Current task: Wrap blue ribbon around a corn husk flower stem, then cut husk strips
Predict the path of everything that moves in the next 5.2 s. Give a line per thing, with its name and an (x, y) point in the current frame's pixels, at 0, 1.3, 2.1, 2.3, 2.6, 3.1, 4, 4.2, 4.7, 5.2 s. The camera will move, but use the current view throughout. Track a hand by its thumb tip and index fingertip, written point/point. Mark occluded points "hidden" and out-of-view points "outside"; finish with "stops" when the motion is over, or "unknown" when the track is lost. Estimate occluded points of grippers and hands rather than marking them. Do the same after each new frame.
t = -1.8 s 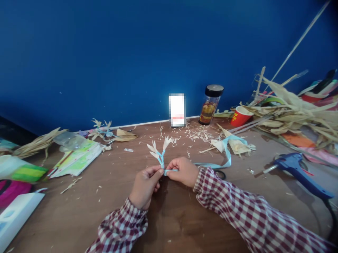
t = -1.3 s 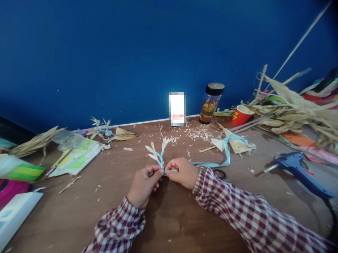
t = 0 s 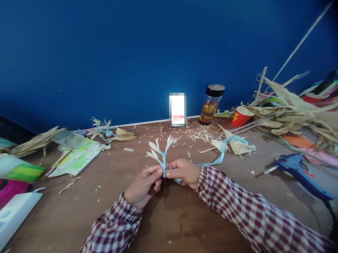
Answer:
left hand: (166, 169)/(168, 169) (168, 172)/(163, 173) (166, 170)/(167, 170) (167, 171)/(169, 171) (166, 173)/(167, 176) (165, 170)/(166, 174) (166, 169)/(164, 174) (167, 170)/(167, 172) (167, 172)/(165, 176) (165, 167)/(165, 171)

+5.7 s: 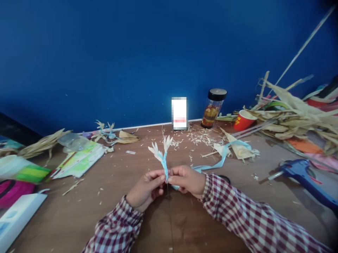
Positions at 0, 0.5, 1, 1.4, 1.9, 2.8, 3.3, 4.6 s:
left hand: (168, 177)/(170, 172) (167, 181)/(169, 179) (170, 175)/(170, 176) (170, 177)/(168, 177) (166, 171)/(170, 171) (170, 174)/(169, 176) (168, 174)/(167, 175) (166, 178)/(169, 178)

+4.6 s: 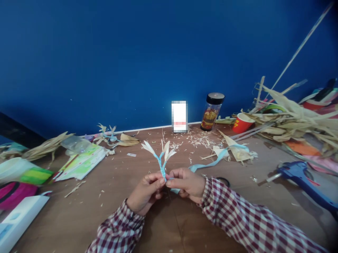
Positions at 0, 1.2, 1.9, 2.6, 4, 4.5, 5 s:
light blue ribbon: (209, 166) (202, 176) (216, 174) (215, 175) stops
left hand: (166, 180)/(169, 180) (165, 174)/(164, 176) (172, 182)/(168, 183) (173, 183)/(169, 185) (170, 178)/(173, 175) stops
right hand: (165, 183)/(172, 182) (217, 165)/(213, 163) (174, 188)/(173, 187) (172, 188)/(173, 190) (170, 184)/(175, 184) (170, 187)/(173, 189) (170, 184)/(173, 190)

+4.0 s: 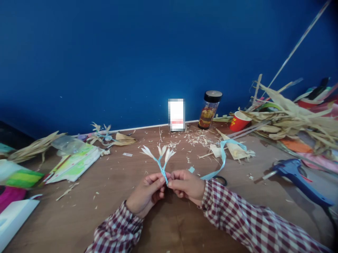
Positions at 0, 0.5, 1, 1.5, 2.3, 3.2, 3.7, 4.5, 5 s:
corn husk flower stem: (162, 169) (160, 167) (161, 168) (166, 164) (163, 162) (164, 166) (161, 163) (162, 169) (161, 167)
left hand: (167, 179)/(170, 175) (166, 178)/(163, 182) (168, 178)/(163, 184) (166, 175)/(167, 169) (168, 175)/(169, 169) (167, 176)/(169, 178) (166, 174)/(167, 166) (166, 177)/(162, 174) (166, 176)/(167, 169)
right hand: (167, 184)/(172, 184) (167, 187)/(170, 189) (167, 185)/(171, 190) (169, 179)/(172, 180) (168, 176)/(170, 180) (166, 182)/(168, 185) stops

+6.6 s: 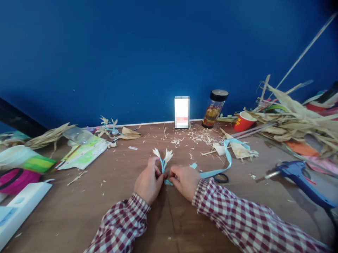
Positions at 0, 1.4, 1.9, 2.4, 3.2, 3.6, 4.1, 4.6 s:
light blue ribbon: (213, 173) (204, 166) stops
left hand: (164, 174)/(164, 167) (166, 175)/(169, 173) stops
right hand: (170, 177)/(172, 178) (169, 187)/(166, 184) (170, 187)/(166, 183) (170, 187)/(166, 183) (170, 187)/(166, 183) (170, 188)/(166, 182) (170, 187)/(166, 182) (172, 191)/(166, 184)

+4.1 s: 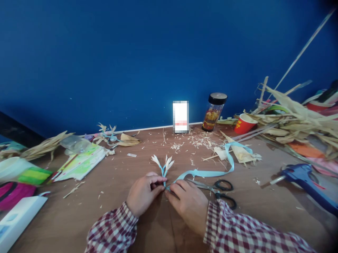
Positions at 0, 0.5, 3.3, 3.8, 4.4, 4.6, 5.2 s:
blue hot glue gun: (304, 179) (304, 179) outside (195, 182) (186, 185) stops
right hand: (171, 197)/(166, 191) (173, 201)/(167, 194) (330, 170)/(336, 181) (205, 182)/(211, 207) (195, 191)/(201, 203) (194, 188)/(196, 198) (193, 189)/(196, 199)

